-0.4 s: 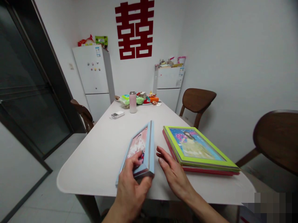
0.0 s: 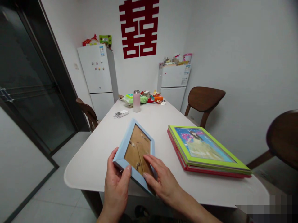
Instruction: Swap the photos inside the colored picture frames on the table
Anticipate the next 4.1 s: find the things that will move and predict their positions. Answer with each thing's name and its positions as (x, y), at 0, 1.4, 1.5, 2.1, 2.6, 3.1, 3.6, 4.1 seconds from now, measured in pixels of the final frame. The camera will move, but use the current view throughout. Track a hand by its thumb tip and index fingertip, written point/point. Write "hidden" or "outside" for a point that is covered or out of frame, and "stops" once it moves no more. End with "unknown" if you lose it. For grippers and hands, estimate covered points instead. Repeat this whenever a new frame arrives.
light blue picture frame: (136, 155) (146, 163) (147, 163) (147, 163) (148, 163) (147, 163) (147, 164) (148, 161)
brown backing board with stand: (138, 153) (146, 161) (146, 161) (146, 161) (148, 162) (146, 161) (134, 155) (107, 163)
left hand: (127, 164)/(118, 150) (139, 190)/(137, 175) (139, 191)/(137, 176) (138, 192)/(136, 177) (138, 192)/(136, 177) (138, 192)/(136, 177) (127, 161)/(124, 152) (97, 164)/(97, 158)
right hand: (146, 173)/(144, 156) (144, 174)/(141, 174) (142, 171)/(139, 169) (138, 156)/(137, 157) (158, 152)/(155, 155) (147, 168)/(145, 156) (144, 161)/(141, 152) (163, 160)/(161, 150)

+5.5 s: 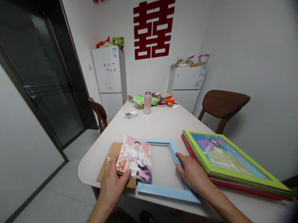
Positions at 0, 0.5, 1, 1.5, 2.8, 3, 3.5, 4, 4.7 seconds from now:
brown backing board with stand: (115, 165) (115, 165) (115, 165) (115, 165) (117, 156) stops
pink portrait photo with cream backing sheet: (135, 159) (138, 160) (140, 156) (147, 149) (168, 167) (170, 165) (162, 163) (164, 167) (164, 167)
left hand: (127, 169)/(120, 156) (129, 173)/(124, 159) (141, 180)/(139, 160) (137, 150)/(139, 144) (116, 170)/(118, 158) (116, 163)/(118, 154) (148, 174)/(149, 162) (152, 180)/(156, 171) (113, 177)/(111, 162)
right hand: (179, 163)/(177, 153) (172, 161)/(170, 151) (147, 156)/(143, 150) (161, 149)/(159, 145) (173, 153)/(169, 144) (174, 152)/(169, 144) (168, 151)/(162, 146) (167, 154)/(172, 150) (120, 173)/(122, 160)

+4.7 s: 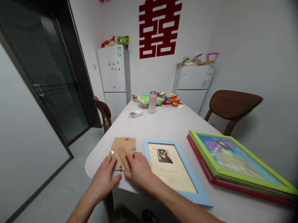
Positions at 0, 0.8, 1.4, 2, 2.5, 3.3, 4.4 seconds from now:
light blue picture frame: (170, 168) (170, 168) (170, 168) (167, 162) (170, 165) (170, 163) (167, 163)
brown backing board with stand: (122, 154) (168, 164) (166, 162) (166, 163) (168, 166) (168, 163) (166, 163)
left hand: (118, 174)/(116, 160) (165, 189)/(160, 168) (168, 189)/(163, 172) (165, 199)/(162, 184) (162, 197)/(160, 185) stops
right hand: (126, 171)/(127, 158) (189, 182)/(180, 171) (183, 182)/(175, 170) (177, 156)/(172, 157) (181, 161)/(177, 163) (168, 181)/(164, 185) (153, 160)/(154, 166)

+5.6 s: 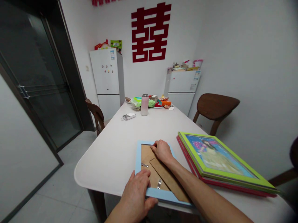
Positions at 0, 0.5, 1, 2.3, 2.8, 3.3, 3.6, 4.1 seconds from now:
light blue picture frame: (160, 169) (162, 169) (176, 161) (219, 149) (172, 134) (159, 131) stops
brown backing board with stand: (159, 168) (161, 169) (175, 160) hidden hidden hidden hidden hidden
pink portrait photo with cream backing sheet: hidden hidden hidden (218, 148) (171, 133) (159, 130) stops
lime green picture frame: (217, 157) (217, 157) (217, 157) (223, 176) (170, 151) (159, 147) stops
red picture frame: (220, 184) (220, 184) (220, 184) (226, 184) (170, 156) (159, 151) stops
left hand: (155, 203)/(154, 180) (155, 204)/(155, 186) (165, 190)/(159, 185) (208, 159)/(203, 152) (160, 138)/(161, 138) unknown
right hand: (153, 146)/(154, 148) (156, 141)/(156, 144) (179, 163)/(162, 163) (243, 155)/(235, 159) (188, 138)/(187, 138) (177, 130)/(178, 127) (174, 126)/(180, 107) (177, 141)/(175, 128)

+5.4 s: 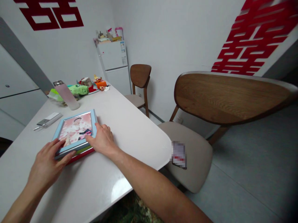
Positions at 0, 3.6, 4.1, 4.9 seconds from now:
light blue picture frame: (75, 130) (87, 179) (86, 179) (93, 177)
right hand: (86, 136)/(94, 126) (107, 168)/(104, 153) (102, 158)/(103, 148) (108, 160)/(103, 152)

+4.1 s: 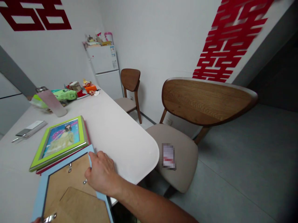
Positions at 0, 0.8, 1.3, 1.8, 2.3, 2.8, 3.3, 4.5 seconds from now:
light blue picture frame: (72, 195) (78, 193) (78, 192) (77, 193) (75, 194) (79, 192) (79, 193) (87, 186)
brown backing board with stand: (73, 196) (78, 193) (78, 191) (77, 190) (74, 192) (79, 192) (78, 193) outside
right hand: (90, 170)/(91, 159) (97, 171)/(91, 162) (93, 168)/(89, 168) (54, 203)/(56, 203) outside (69, 167)/(72, 166) (65, 177)/(65, 176) (98, 168)/(98, 154)

